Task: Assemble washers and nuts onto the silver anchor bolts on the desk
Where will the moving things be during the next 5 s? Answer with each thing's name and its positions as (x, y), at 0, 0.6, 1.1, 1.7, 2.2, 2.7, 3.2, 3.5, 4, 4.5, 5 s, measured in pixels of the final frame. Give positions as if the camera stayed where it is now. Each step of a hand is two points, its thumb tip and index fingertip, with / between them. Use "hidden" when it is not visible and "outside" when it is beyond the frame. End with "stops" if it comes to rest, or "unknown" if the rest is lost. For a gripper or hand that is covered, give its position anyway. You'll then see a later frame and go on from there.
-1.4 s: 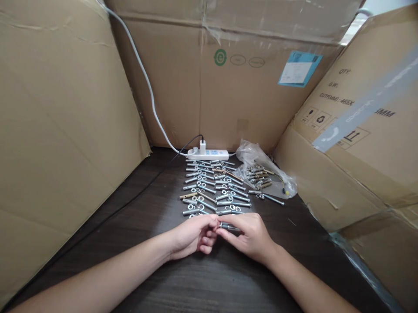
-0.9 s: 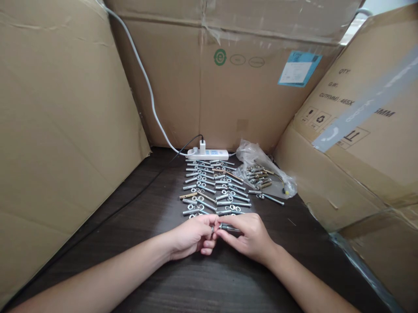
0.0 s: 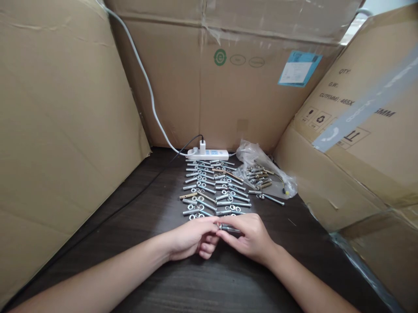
silver anchor bolt: (228, 229) (227, 233) (227, 232) (229, 231) (229, 229) (226, 227) (225, 230) (226, 234) (227, 236) (243, 227) (270, 202)
silver bolt sleeve: hidden hidden hidden hidden hidden hidden hidden hidden hidden (225, 231) (246, 219)
silver nut and washers: (217, 227) (214, 234) (213, 235) (213, 235) hidden hidden hidden hidden hidden hidden hidden
left hand: (221, 235)/(222, 230) (224, 228)/(215, 235) (225, 230)/(213, 239) (219, 236)/(213, 240) (223, 228)/(211, 237) (226, 228)/(213, 236) (224, 227)/(212, 238) (225, 230)/(216, 236) (228, 235)/(218, 239) (226, 234)/(216, 238) (243, 224)/(238, 226)
right hand: (221, 233)/(216, 223) (219, 239)/(214, 226) (217, 242)/(216, 225) (222, 233)/(219, 225) (224, 233)/(218, 225) (218, 235)/(216, 225) (219, 238)/(213, 223) (220, 241)/(212, 226) (221, 240)/(213, 228) (235, 226)/(230, 220) (274, 205)/(268, 203)

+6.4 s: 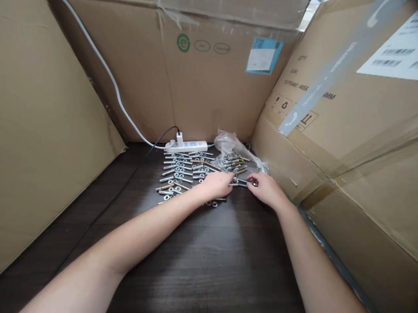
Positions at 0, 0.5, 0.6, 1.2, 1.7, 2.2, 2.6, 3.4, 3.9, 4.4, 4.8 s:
silver anchor bolt: (242, 184) (246, 183) (248, 184) (246, 186) (244, 186) (234, 187) stops
gold anchor bolt: hidden hidden hidden hidden hidden hidden hidden hidden (239, 174) (242, 167) (188, 187)
left hand: (231, 186)/(231, 181) (242, 195)/(243, 194) (242, 199)/(244, 198) (230, 186)/(232, 190) (227, 188)/(232, 189) (197, 222)/(199, 226) (188, 226)/(191, 231) (186, 224)/(189, 228) (185, 224)/(189, 229) (184, 218)/(188, 223) (175, 193)/(178, 189)
right hand: (249, 183)/(246, 182) (251, 179)/(247, 178) (252, 179)/(247, 178) (256, 181)/(250, 183) (254, 181)/(248, 185) (262, 193)/(263, 195) (245, 180)/(235, 173) (248, 176)/(242, 172) (246, 175)/(243, 174) (247, 169)/(245, 168) (195, 188)/(193, 188)

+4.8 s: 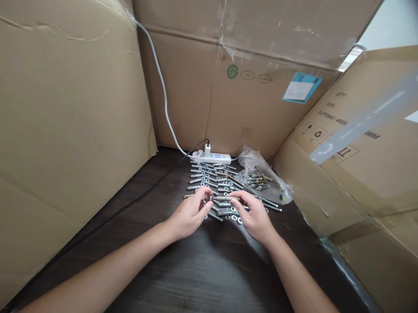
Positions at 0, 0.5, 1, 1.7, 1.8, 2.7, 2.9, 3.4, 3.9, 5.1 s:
gold anchor bolt: (224, 198) (224, 213) (227, 218) (229, 222) (229, 221) (229, 219) (228, 220) (227, 222) (226, 217) (223, 220)
gold nut and washers: (214, 198) (218, 212) (219, 215) (219, 217) (219, 217) (217, 216) (217, 216) (216, 216) (211, 209) (210, 222)
left hand: (212, 202)/(213, 198) (214, 218)/(219, 214) (214, 222)/(219, 220) (217, 218)/(213, 226) (217, 216)/(215, 225) (219, 222)/(217, 224) (216, 220)/(211, 228) (217, 216)/(212, 224) (212, 202)/(210, 213) (218, 214)/(215, 221)
right hand: (232, 200)/(228, 200) (221, 219)/(218, 216) (221, 223)/(217, 217) (221, 226)/(221, 220) (221, 225)/(221, 220) (221, 224)/(221, 219) (221, 224)/(221, 219) (220, 225)/(219, 219) (221, 220)/(220, 213) (217, 222)/(216, 216)

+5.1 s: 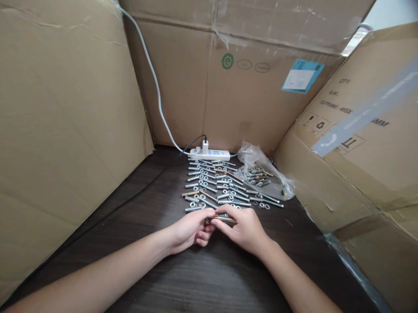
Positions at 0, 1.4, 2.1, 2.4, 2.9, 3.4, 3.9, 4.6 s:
gold anchor bolt: (222, 218) (223, 221) (278, 207) (277, 209) (271, 205) (281, 207) (279, 208) (278, 210)
gold nut and washers: (208, 221) hidden hidden hidden hidden hidden hidden (264, 212)
left hand: (217, 213)/(213, 220) (221, 214)/(213, 225) (253, 201)/(250, 202) (258, 204)/(256, 203) (258, 206)/(255, 205) (270, 218)/(270, 216) (269, 219)/(273, 217) (238, 215)/(241, 219)
right hand: (215, 221)/(215, 215) (217, 224)/(221, 225) (281, 210)/(275, 210) (278, 212)/(271, 210) (276, 209)/(271, 207) (280, 204)/(275, 202) (282, 200)/(276, 199) (283, 197)/(276, 198)

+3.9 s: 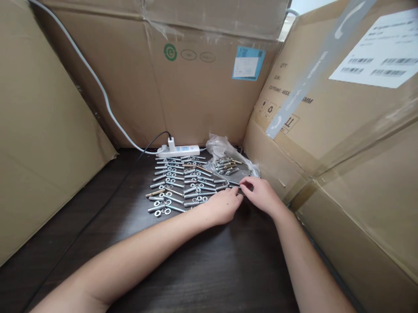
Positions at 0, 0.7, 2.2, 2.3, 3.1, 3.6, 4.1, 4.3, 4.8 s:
silver anchor bolt with nut: hidden hidden hidden (180, 195) (180, 207) (179, 208) (179, 209) (179, 210) (181, 214)
left hand: (233, 207)/(237, 205) (196, 209)/(199, 212) (164, 206)/(173, 201) (165, 206)/(173, 198) (170, 211)/(179, 207) (170, 211)/(174, 215) (169, 215)/(177, 210) (170, 217)/(177, 212) (168, 214)/(176, 212)
right hand: (243, 187)/(239, 187) (244, 184)/(239, 186) (204, 186)/(203, 185) (189, 198)/(186, 197) (181, 212)/(178, 209) (179, 213)/(179, 211) (179, 216)/(178, 211) (177, 218)/(177, 214) (179, 220)/(176, 216)

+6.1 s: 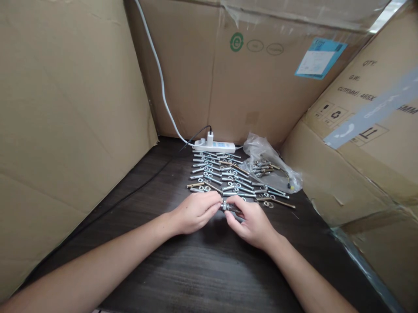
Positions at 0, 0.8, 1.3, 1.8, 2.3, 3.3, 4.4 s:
left hand: (220, 205)/(219, 212) (218, 205)/(225, 204) (220, 205)/(222, 207) (220, 207)/(219, 213) (219, 207)/(226, 207) (220, 207)/(220, 211) (219, 210)/(225, 210)

